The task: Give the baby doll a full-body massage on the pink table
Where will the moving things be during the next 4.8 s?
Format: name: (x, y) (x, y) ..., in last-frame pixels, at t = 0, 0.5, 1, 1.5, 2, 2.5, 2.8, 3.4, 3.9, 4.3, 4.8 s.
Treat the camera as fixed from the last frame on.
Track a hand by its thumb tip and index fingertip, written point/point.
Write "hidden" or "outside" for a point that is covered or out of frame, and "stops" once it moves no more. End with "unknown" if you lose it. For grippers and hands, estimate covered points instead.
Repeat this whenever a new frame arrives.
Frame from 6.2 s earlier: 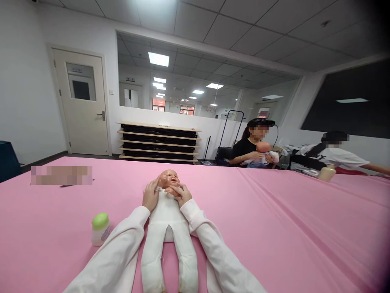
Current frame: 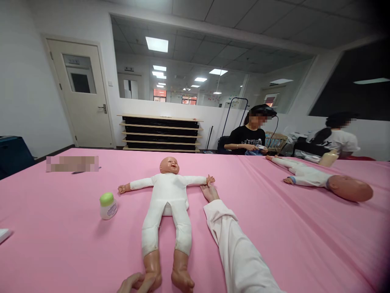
baby doll with white cloth body: (169, 195) (168, 194) (171, 193) (170, 188) (174, 188) (174, 190) (173, 186) (172, 187) (174, 190) (171, 189) (169, 189)
right hand: (208, 181)/(207, 175) (212, 180)/(210, 175) (211, 171)/(210, 166) (172, 174)/(170, 169) (202, 162)/(202, 160) (210, 171)/(211, 170) (176, 163)/(175, 159) (183, 161)/(181, 158) (215, 184)/(215, 182) (199, 163)/(200, 161) (174, 172)/(171, 168)

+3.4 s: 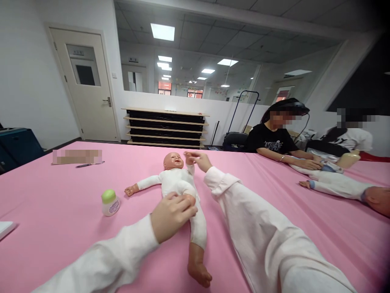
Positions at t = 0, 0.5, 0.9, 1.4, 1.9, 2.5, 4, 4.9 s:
left hand: (189, 211)/(194, 212) (126, 257)/(135, 255) (122, 190)/(131, 187) (181, 218)/(183, 221) (136, 270)/(142, 267) (187, 211)/(190, 215) (138, 263)/(149, 250) (181, 213)/(181, 217)
right hand: (189, 158)/(187, 155) (223, 184)/(222, 181) (206, 162)/(207, 159) (179, 170)/(176, 166) (221, 183)/(223, 182) (172, 178)/(169, 176) (223, 178)/(223, 176) (179, 170)/(175, 166)

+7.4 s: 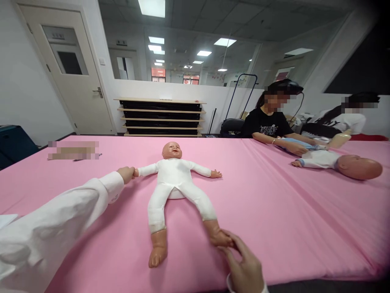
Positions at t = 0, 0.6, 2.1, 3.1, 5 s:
left hand: (138, 170)/(136, 167) (168, 156)/(169, 153) (176, 159)/(178, 158) unknown
right hand: (225, 241)/(222, 230) (164, 188)/(161, 189) (144, 210)/(146, 216) (180, 204)/(171, 202) (200, 220)/(191, 220)

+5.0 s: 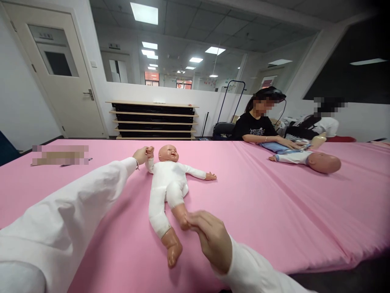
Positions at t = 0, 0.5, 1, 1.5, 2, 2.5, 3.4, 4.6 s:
left hand: (154, 153)/(153, 152) (155, 153)/(154, 149) (168, 163)/(171, 161) (142, 163)/(141, 160) (169, 158)/(170, 150) (161, 160)/(166, 152) (154, 190)/(156, 178) (155, 226)/(164, 216)
right hand: (193, 222)/(184, 222) (203, 213)/(193, 213) (159, 192)/(155, 195) (217, 246)/(205, 245) (186, 199)/(177, 201) (194, 209)/(187, 208) (218, 245)/(216, 218) (192, 196)/(191, 187)

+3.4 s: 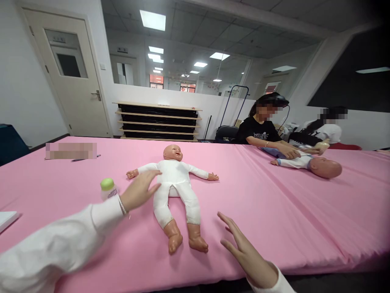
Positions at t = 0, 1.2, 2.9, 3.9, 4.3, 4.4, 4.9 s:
left hand: (161, 184)/(163, 173) (161, 218)/(169, 210) (218, 172)/(216, 174) unknown
right hand: (219, 237)/(218, 213) (196, 193)/(194, 185) (219, 173)/(216, 173) (219, 173)/(215, 173) (221, 173)/(220, 172) (220, 174)/(219, 172) (194, 160)/(191, 155)

